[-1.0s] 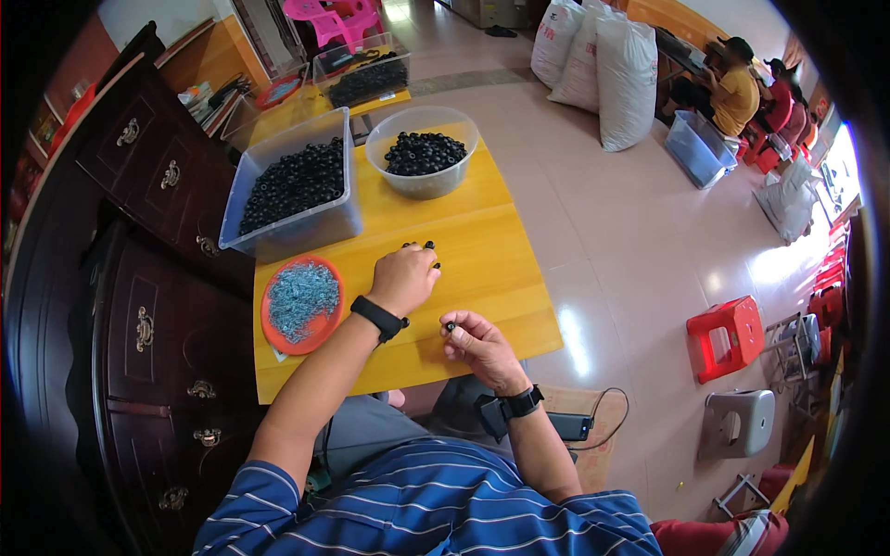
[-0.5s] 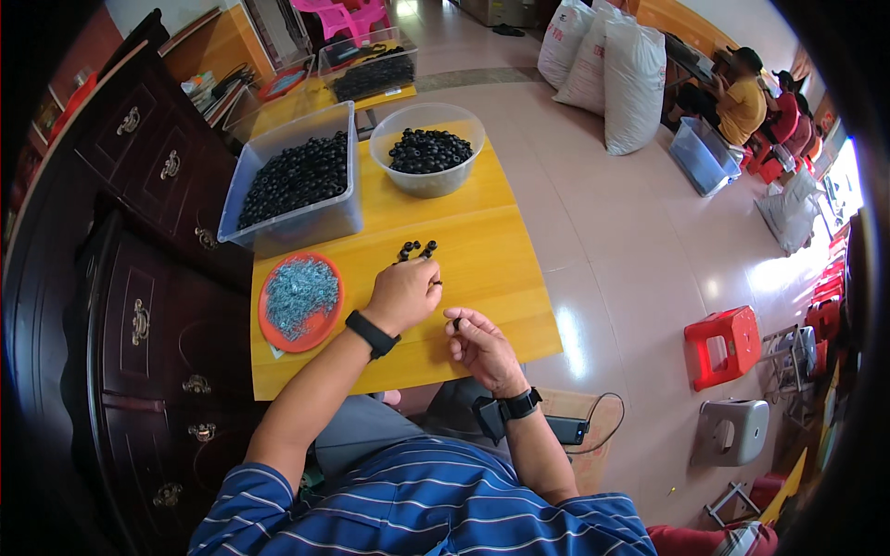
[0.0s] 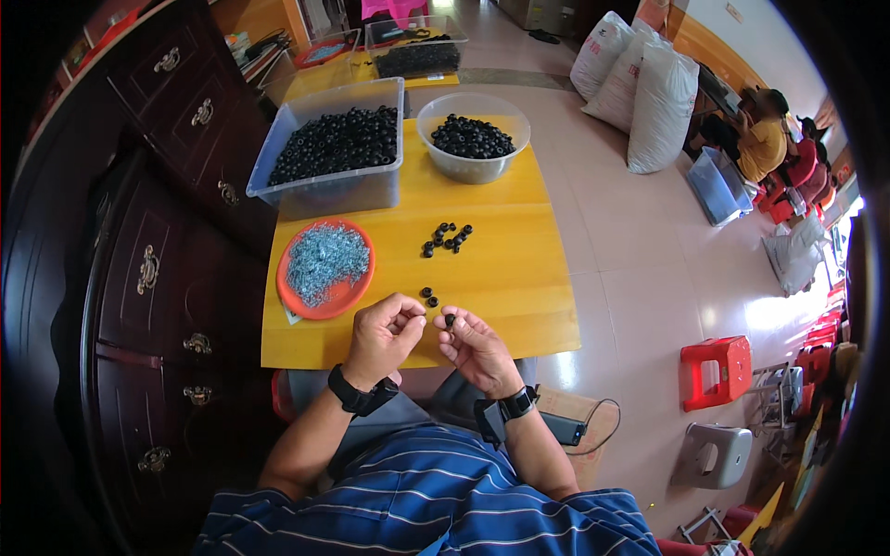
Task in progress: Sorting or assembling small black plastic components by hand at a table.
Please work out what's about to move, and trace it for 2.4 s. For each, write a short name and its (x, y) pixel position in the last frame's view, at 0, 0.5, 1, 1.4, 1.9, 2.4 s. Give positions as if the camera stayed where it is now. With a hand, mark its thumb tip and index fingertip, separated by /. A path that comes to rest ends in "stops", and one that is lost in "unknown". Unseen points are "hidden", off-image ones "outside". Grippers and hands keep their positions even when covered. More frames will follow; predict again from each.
small black plastic cap: (449, 320) (430, 327) (424, 329) (422, 335) stops
left hand: (422, 322)/(418, 318) (410, 335)/(409, 326) (413, 337)/(408, 330) (413, 340)/(409, 333) stops
right hand: (461, 318)/(446, 309) (443, 328)/(430, 321) (437, 329)/(426, 325) (431, 336)/(424, 324) (425, 341)/(421, 329) (432, 336)/(421, 330)

